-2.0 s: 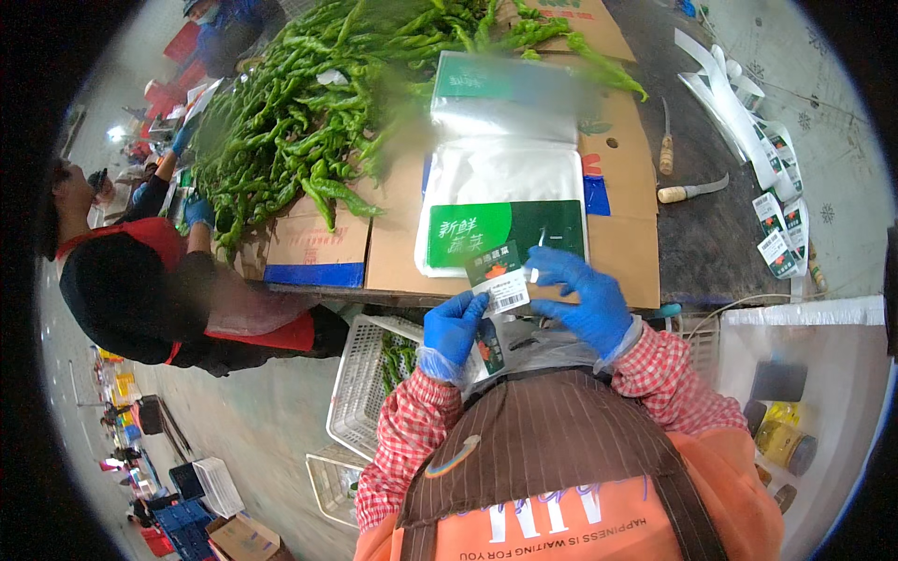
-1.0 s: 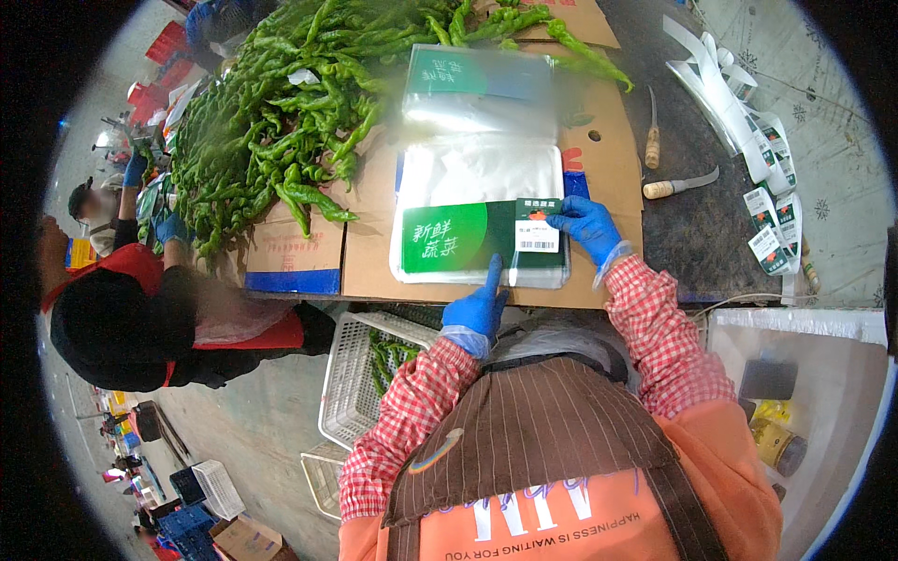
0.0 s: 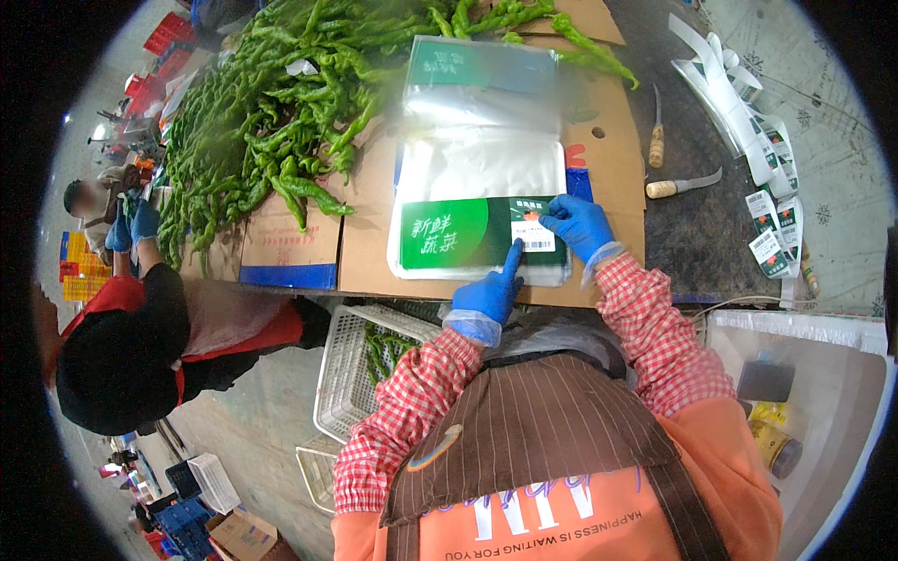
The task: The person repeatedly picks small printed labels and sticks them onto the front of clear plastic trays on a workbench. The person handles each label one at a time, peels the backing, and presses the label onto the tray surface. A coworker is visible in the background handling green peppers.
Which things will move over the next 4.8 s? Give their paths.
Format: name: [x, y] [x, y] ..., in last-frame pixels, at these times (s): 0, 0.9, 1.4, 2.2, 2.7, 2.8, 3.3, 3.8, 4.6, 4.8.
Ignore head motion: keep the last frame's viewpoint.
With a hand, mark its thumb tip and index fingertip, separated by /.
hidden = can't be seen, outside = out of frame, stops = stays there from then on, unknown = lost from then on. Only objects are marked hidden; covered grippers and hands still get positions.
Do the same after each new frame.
green and white barcode label: hidden hidden hidden hidden hidden hidden [427, 316] [434, 331] [582, 201] [520, 248]
strip of labels on backing paper: hidden [464, 358] [442, 376] [440, 365] [389, 326] [402, 316] [445, 350] [439, 357] [189, 431] [314, 374]
clear plastic bag with green band: [480, 209] [480, 209] [479, 208] [480, 203] [484, 86] stops
left hand: [520, 286]/[519, 245] [470, 335]/[469, 305] [443, 371]/[443, 340] [436, 359]/[436, 328] [363, 325]/[342, 284] [375, 318]/[348, 277] [439, 355]/[425, 325] [437, 355]/[426, 328] [165, 423]/[144, 402] [278, 363]/[267, 339]
right hand: [542, 221]/[549, 214] [576, 237]/[566, 214] [556, 228]/[547, 222] [546, 198]/[543, 204] [482, 190]/[463, 178] [446, 335]/[413, 313] [459, 331]/[441, 291] [459, 344]/[440, 320] [622, 207]/[609, 200] [557, 260]/[550, 241]

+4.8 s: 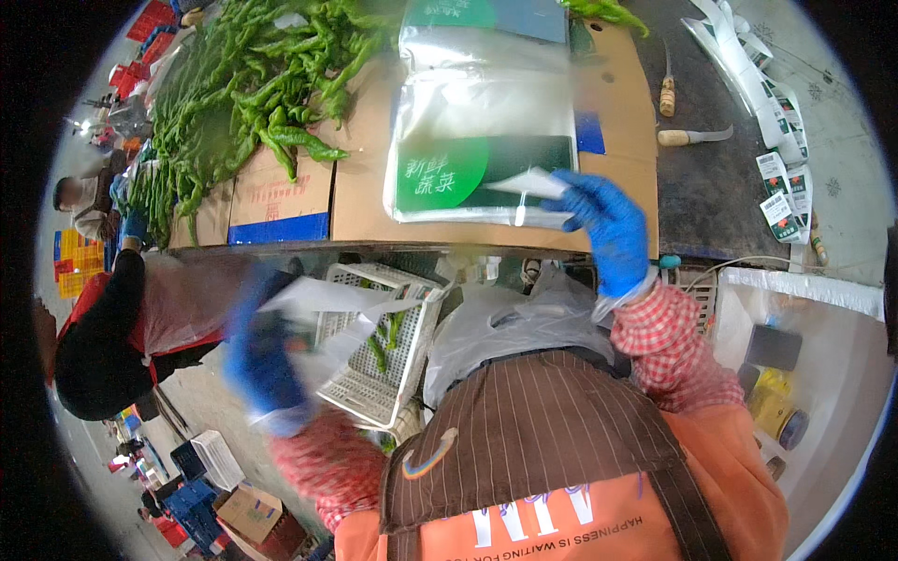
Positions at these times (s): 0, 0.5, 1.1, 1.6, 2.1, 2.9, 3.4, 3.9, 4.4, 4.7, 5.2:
green and white barcode label: [530, 184] [488, 229] [560, 167] [544, 173] [536, 174] [536, 173] [537, 171] [537, 173] hidden hidden hidden
strip of labels on backing paper: [305, 330] [478, 308] [489, 286] hidden hidden hidden hidden [454, 330] [391, 278] [401, 252] [457, 286]
clear plastic bag with green band: [484, 146] [484, 146] [484, 146] [484, 146] [484, 146] [484, 146] [484, 146] [483, 149] [483, 24] stops
left hand: [265, 321]/[253, 295] [473, 252]/[480, 259] [494, 233]/[474, 199] [510, 242]/[499, 194] [510, 243]/[499, 197] [523, 239]/[517, 193] [514, 241]/[508, 200] [453, 310]/[455, 281] [366, 280]/[352, 255] [358, 256]/[346, 228] [458, 282]/[445, 256]
right hand: [571, 198]/[563, 179] [528, 267]/[514, 236] [581, 168]/[581, 161] [558, 164]/[559, 159] [548, 166]/[552, 161] [541, 167]/[559, 151] [572, 136]/[593, 124] [568, 185]/[563, 179] outside [446, 269]/[411, 239] [478, 256]/[462, 221]

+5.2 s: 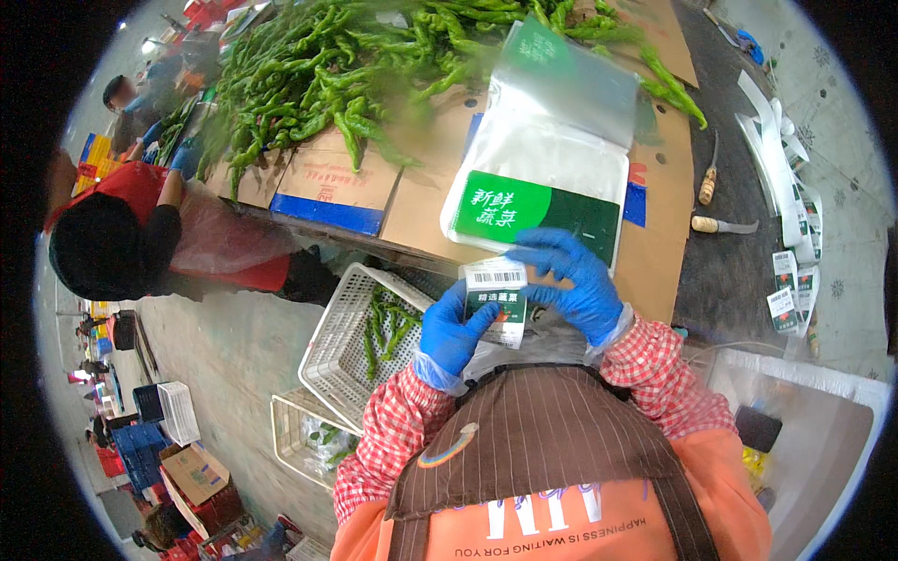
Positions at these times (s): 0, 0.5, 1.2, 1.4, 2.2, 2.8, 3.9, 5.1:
green and white barcode label: [494, 272] [549, 246] [519, 260] [534, 270] [588, 231] [581, 231] [584, 230] hidden
strip of labels on backing paper: [497, 310] [471, 324] [498, 330] [503, 337] hidden hidden hidden [442, 276]
left hand: [498, 307]/[491, 282] [452, 320]/[451, 299] [507, 278]/[515, 286] [517, 290]/[522, 291] [544, 291]/[544, 246] [545, 287]/[545, 245] [548, 279]/[555, 247] [422, 275]/[408, 238]
right hand: [524, 289]/[518, 255] [577, 249]/[565, 254] [560, 300]/[555, 263] [575, 272]/[575, 252] [604, 227]/[607, 226] [598, 226]/[600, 223] [624, 222]/[640, 209] [638, 97]/[618, 87]

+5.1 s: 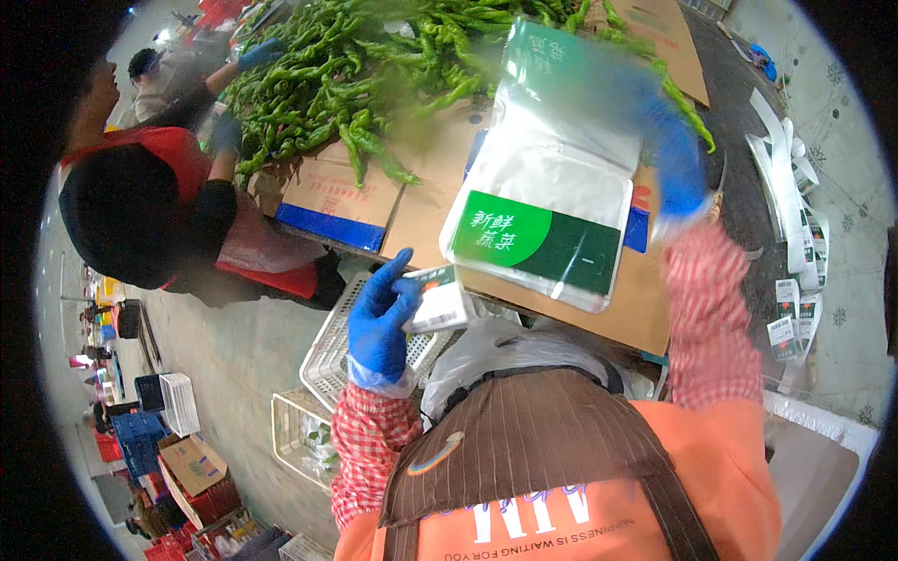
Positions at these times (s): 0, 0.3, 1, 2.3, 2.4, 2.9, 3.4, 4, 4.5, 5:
green and white barcode label: hidden [489, 288] hidden [568, 251] [540, 271] [552, 287] [615, 248] [583, 253] stops
strip of labels on backing paper: [436, 299] [494, 322] [515, 324] [474, 331] [491, 352] [507, 349] [518, 339] hidden hidden hidden
left hand: [417, 298]/[405, 259] [450, 290]/[440, 259] [515, 355]/[513, 325] [456, 291]/[468, 284] [488, 288]/[517, 302] [526, 299]/[527, 293] [537, 304]/[545, 265] [536, 309]/[548, 270] [541, 306]/[550, 266] [554, 305]/[563, 266]
right hand: [642, 122]/[623, 110] [504, 315]/[496, 273] [372, 409]/[338, 371] [583, 284]/[585, 261] [556, 308]/[556, 282] [573, 291]/[580, 269] [633, 246]/[634, 243] [599, 247]/[600, 239] stops

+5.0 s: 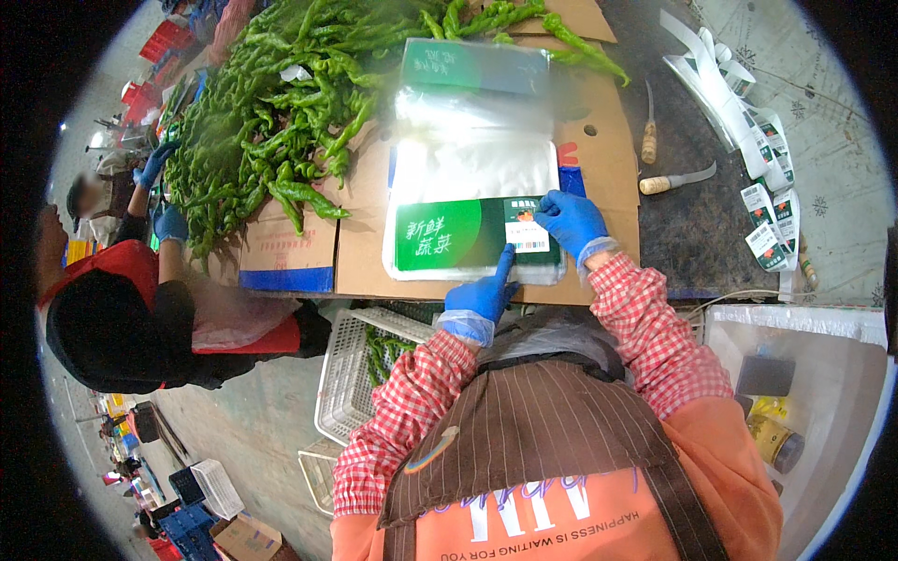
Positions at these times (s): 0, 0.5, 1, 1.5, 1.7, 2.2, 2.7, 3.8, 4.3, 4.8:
green and white barcode label: hidden hidden hidden hidden hidden hidden hidden [545, 209] [483, 269] [520, 266]
strip of labels on backing paper: hidden hidden [447, 371] [433, 374] [430, 374] [411, 342] [408, 311] [333, 365] [480, 339] [488, 336]
clear plastic bag with green band: [473, 208] [473, 208] [474, 205] [473, 206] [474, 207] [465, 132] [475, 85] stops
left hand: [516, 290]/[512, 249] [511, 290]/[508, 250] [445, 346]/[446, 323] [426, 355]/[423, 330] [422, 354]/[417, 328] [399, 351]/[387, 318] [378, 314]/[356, 282] [323, 352]/[308, 328] [470, 286]/[479, 284] [484, 283]/[478, 262]
right hand: [538, 217]/[546, 212] [553, 208]/[572, 183] [557, 251]/[545, 239] [559, 250]/[548, 244] [556, 237]/[549, 234] [534, 116]/[526, 118] [451, 326]/[429, 310] [578, 206]/[565, 201] [519, 312]/[495, 289] [549, 251]/[550, 236]

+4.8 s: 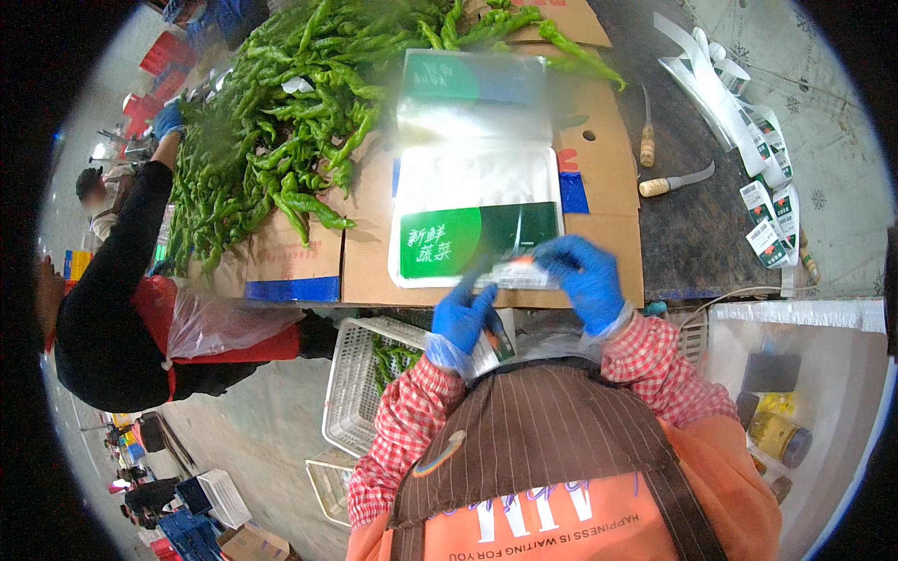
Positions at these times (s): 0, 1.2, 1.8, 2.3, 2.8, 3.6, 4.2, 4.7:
green and white barcode label: [522, 271] [524, 237] stops
left hand: [487, 289]/[481, 269] [499, 301]/[490, 261] [514, 292]/[514, 255] [510, 291]/[513, 256] [506, 293]/[499, 254] stops
right hand: [550, 255]/[551, 241] [535, 227]/[539, 222] [536, 227]/[540, 222] [532, 226]/[545, 207] [577, 222]/[592, 202] [544, 240]/[546, 200] [549, 261]/[547, 204] [545, 249]/[551, 195]

